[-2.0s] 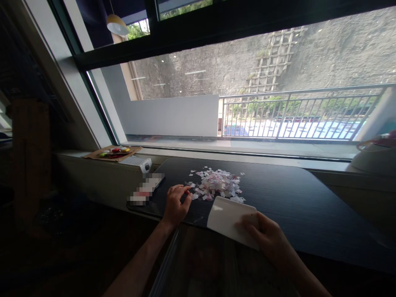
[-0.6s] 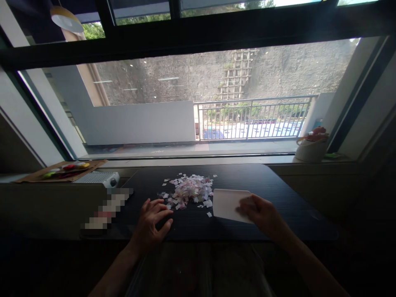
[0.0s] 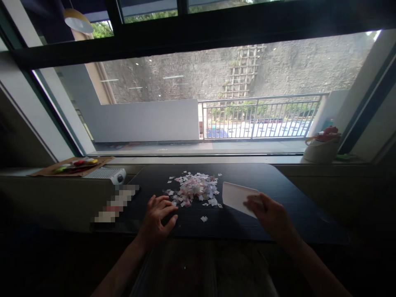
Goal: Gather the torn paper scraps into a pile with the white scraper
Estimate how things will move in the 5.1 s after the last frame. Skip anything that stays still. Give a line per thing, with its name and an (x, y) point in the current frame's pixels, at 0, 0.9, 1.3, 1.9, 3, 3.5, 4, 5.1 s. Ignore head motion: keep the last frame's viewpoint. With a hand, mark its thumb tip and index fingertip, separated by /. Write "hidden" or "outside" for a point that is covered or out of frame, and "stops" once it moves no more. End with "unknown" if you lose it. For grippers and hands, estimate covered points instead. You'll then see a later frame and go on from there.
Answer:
white plastic scraper: (241, 199) (244, 209) (243, 209) (221, 215) (238, 198) (235, 201) (229, 204) (228, 219)
pile of torn paper scraps: (197, 188) (197, 188) (197, 188) (197, 188) (195, 188) (195, 189) (193, 188) (188, 188)
left hand: (174, 215)/(178, 211) (194, 226)/(205, 219) (196, 223)/(206, 220) (164, 212)/(169, 206) (149, 208)/(151, 202) (153, 208)/(154, 201) stops
right hand: (243, 203)/(244, 202) (251, 209)/(251, 210) (250, 210)/(249, 212) (228, 217)/(227, 218) (247, 201)/(245, 203) (243, 202)/(242, 204) (239, 205)/(238, 206) (237, 227)/(235, 227)

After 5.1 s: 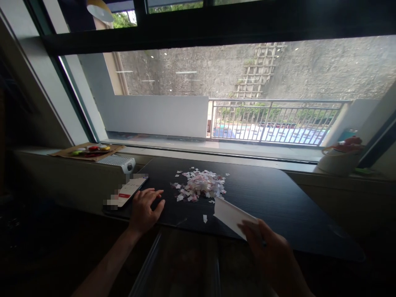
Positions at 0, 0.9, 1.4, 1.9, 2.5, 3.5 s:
white plastic scraper: (236, 219) (226, 213) (221, 219) (220, 218) (185, 192) (218, 218)
left hand: (163, 200)/(165, 193) (165, 193)/(167, 186) (169, 192)/(170, 185) (171, 195)/(173, 188) (154, 188)/(162, 189) (166, 190)/(170, 190)
right hand: (245, 228)/(242, 228) (234, 212)/(234, 215) (228, 216)/(228, 217) (225, 219)/(225, 219) (192, 193)/(191, 195) (226, 215)/(224, 216)

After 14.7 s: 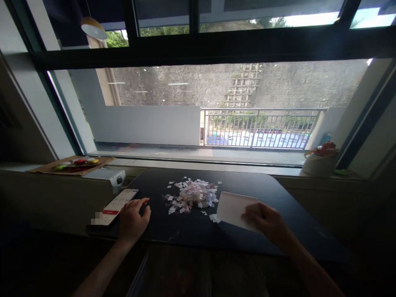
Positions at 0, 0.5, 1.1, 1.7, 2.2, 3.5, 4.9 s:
white plastic scraper: (238, 211) (240, 214) (231, 218) (222, 225) (241, 207) (238, 213) (231, 214)
right hand: (244, 209)/(243, 211) (248, 212)/(248, 215) (236, 218)/(237, 221) (230, 223)/(228, 224) (248, 208)/(248, 210) (246, 212)/(245, 214) (237, 215)/(237, 215)

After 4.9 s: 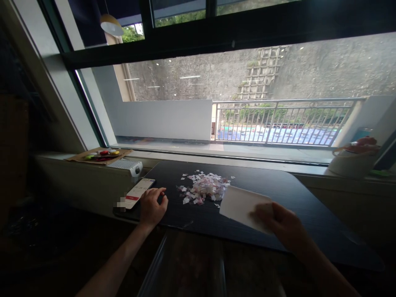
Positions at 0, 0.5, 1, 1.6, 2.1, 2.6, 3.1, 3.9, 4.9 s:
white plastic scraper: (246, 209) (253, 196) (255, 208) (251, 206) (262, 224) (248, 212) (260, 224) (264, 217) (261, 224)
right hand: (253, 211)/(252, 211) (261, 198)/(261, 198) (262, 207)/(262, 209) (256, 206)/(258, 206) (272, 222)/(267, 220) (255, 212)/(253, 211) (270, 223)/(266, 221) (275, 217)/(270, 216) (269, 224)/(266, 221)

